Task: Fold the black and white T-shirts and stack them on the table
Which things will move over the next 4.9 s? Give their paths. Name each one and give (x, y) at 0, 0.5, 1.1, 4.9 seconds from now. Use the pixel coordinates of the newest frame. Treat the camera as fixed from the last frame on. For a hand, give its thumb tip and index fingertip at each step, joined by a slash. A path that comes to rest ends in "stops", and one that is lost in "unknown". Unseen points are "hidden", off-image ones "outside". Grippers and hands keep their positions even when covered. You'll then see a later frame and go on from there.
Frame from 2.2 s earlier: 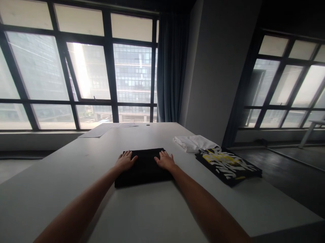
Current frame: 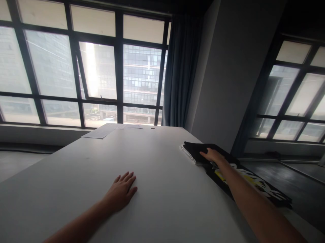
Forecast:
left hand: (136, 187)/(137, 177) (136, 188)/(137, 177) (142, 179)/(140, 170) (117, 170)/(118, 159)
right hand: (199, 153)/(205, 150) (182, 165)/(187, 159) (152, 177)/(157, 168) unknown

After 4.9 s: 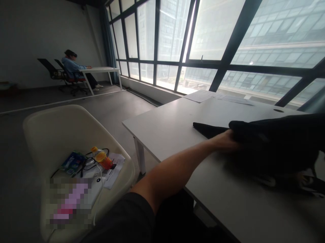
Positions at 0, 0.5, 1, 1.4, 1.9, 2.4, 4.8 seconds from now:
black garment: (277, 145) (252, 122) (239, 121) (200, 136) (190, 143) (188, 146) (188, 117)
left hand: (238, 136)/(240, 126) (206, 112)/(211, 112) (208, 82)/(208, 90) (213, 93)/(205, 92) (180, 118)/(178, 120) (188, 102)/(182, 105) unknown

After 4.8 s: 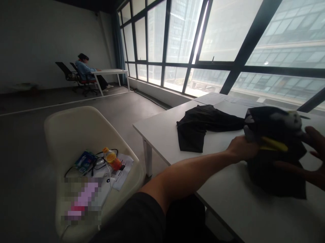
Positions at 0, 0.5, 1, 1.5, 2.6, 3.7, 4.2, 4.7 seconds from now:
black T-shirt with yellow and white print: hidden (269, 150) (271, 163) (314, 180) outside (201, 128) (194, 127) (187, 126)

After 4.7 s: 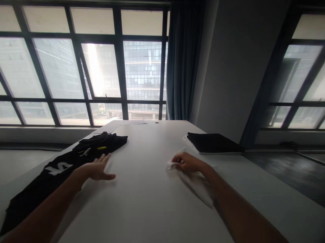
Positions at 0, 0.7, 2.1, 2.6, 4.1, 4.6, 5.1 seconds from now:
white T-shirt: (190, 179) (136, 177) (142, 156) (159, 169) (122, 149) (100, 144) (94, 143)
left hand: (113, 175)/(110, 157) (131, 158)/(129, 154) (113, 148)/(117, 154) (127, 171)/(127, 166) (111, 134)/(112, 135) (88, 137)/(81, 139) (113, 149)/(110, 147)
right hand: (177, 167)/(174, 166) (163, 155)/(168, 154) (189, 140)/(187, 137) (175, 164)/(175, 163) (172, 155)/(173, 157) (182, 155)/(181, 155) (201, 154)/(200, 152)

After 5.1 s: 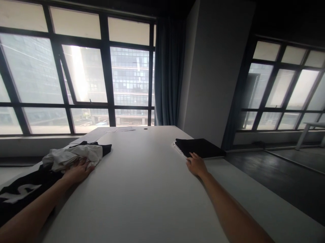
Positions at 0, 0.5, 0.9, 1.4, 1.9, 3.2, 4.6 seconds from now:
plain black T-shirt: (199, 147) (172, 150) (145, 184) (136, 200) (137, 191) (138, 211) (75, 178)
left hand: (95, 164)/(92, 161) (125, 187)/(122, 169) (132, 192)/(131, 182) (123, 181)/(125, 176) (122, 186)/(121, 188) (97, 171)/(95, 159) (81, 168)/(83, 167)
right hand: (188, 161)/(187, 159) (176, 150)/(175, 139) (157, 167)/(157, 165) (147, 179)/(147, 183) (160, 161)/(160, 166) (181, 187)/(173, 170) (186, 164)/(185, 160)

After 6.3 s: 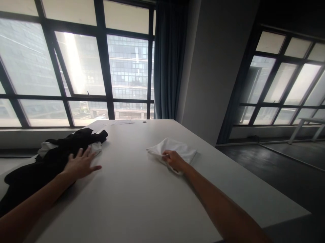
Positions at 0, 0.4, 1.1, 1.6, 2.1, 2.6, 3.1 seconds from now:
white T-shirt: (173, 153) (145, 163) (154, 170) (146, 190) (147, 195) (141, 182) (134, 168)
right hand: (162, 158)/(161, 158) (142, 188)/(139, 174) (186, 151)/(188, 142) (163, 172)/(160, 167) (161, 171)/(158, 169) (152, 181)/(150, 182) (174, 160)/(171, 160)

